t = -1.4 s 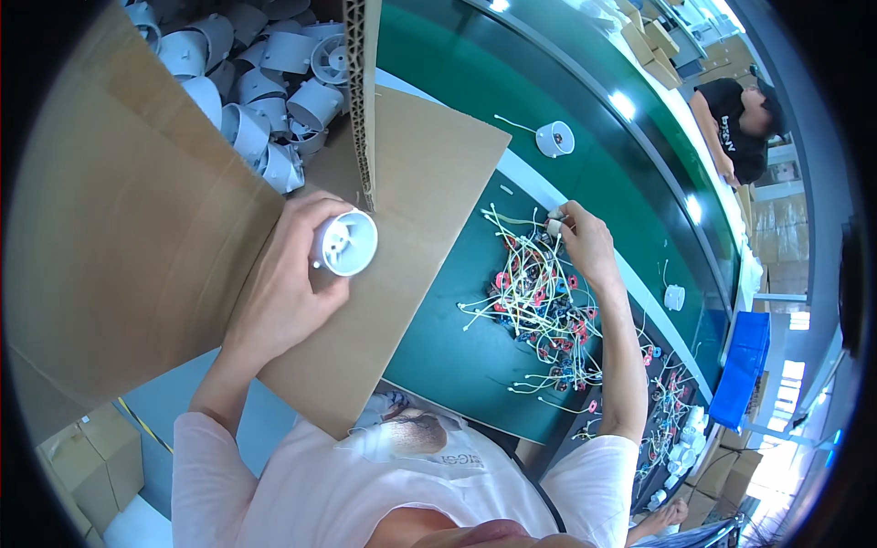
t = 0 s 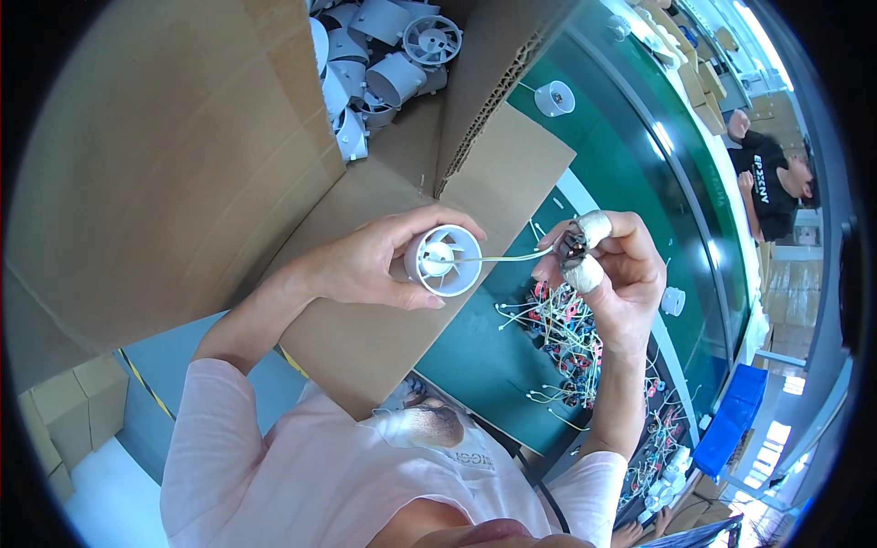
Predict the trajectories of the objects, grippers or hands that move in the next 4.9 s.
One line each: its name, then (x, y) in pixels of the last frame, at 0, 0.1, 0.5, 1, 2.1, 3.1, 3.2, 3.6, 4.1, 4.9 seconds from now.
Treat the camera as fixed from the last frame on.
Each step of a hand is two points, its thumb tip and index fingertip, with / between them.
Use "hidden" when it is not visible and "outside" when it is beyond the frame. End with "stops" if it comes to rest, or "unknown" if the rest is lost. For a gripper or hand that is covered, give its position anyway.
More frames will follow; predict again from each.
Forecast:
white plastic fan housing: (444, 260) (443, 259) (452, 253) (456, 257) (594, 246) (673, 228) stops
small motor with white wire: (573, 247) (567, 240) (527, 243) (473, 262) hidden hidden hidden hidden hidden hidden
white plastic fan housing: (395, 78) (395, 78) (395, 78) (395, 78) (395, 78) (423, 226) (424, 229) (424, 237) (463, 245) (440, 252)
small motor with white wire: hidden hidden hidden hidden hidden (589, 260) (588, 256) (600, 277) (684, 337) (580, 278)
left hand: (435, 314)/(476, 234) (436, 315)/(475, 234) (450, 304)/(475, 225) (462, 289)/(483, 213) (433, 216)/(429, 148) (403, 255)/(431, 187) (399, 262)/(434, 191) (397, 266)/(433, 198) (449, 278)/(493, 223) (441, 288)/(459, 204)
right hand: (572, 272)/(576, 226) (565, 265)/(569, 220) (523, 258)/(521, 217) (484, 277)/(480, 245) (605, 257)/(610, 237) (594, 268)/(596, 249) (589, 269)/(587, 253) (604, 286)/(609, 274) (673, 349)/(690, 322) (565, 284)/(590, 254)

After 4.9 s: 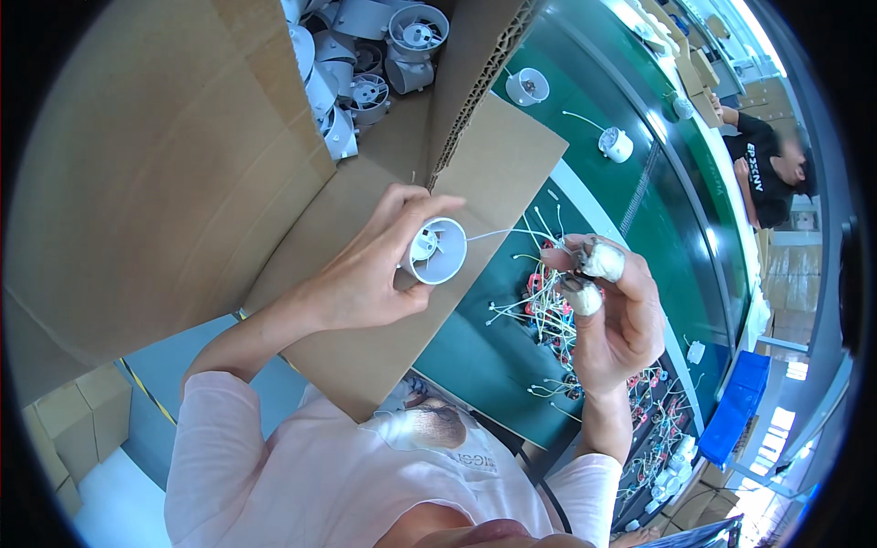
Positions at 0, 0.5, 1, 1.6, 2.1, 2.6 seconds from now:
white plastic fan housing: (433, 249) (428, 250) (434, 245) (449, 252) (439, 247) (624, 190)
small motor with white wire: (577, 271) (537, 264) (471, 263) (461, 258) (441, 250) hidden
left hand: (436, 286)/(451, 200) (445, 284)/(441, 213) (435, 292)/(448, 207) (447, 282)/(464, 209) (447, 273)/(461, 206) (396, 168)/(400, 107)
right hand: (562, 278)/(586, 247) (523, 270)/(540, 243) (477, 276)/(465, 239) (477, 273)/(471, 241) (475, 256)/(469, 229) (634, 198)/(632, 188)

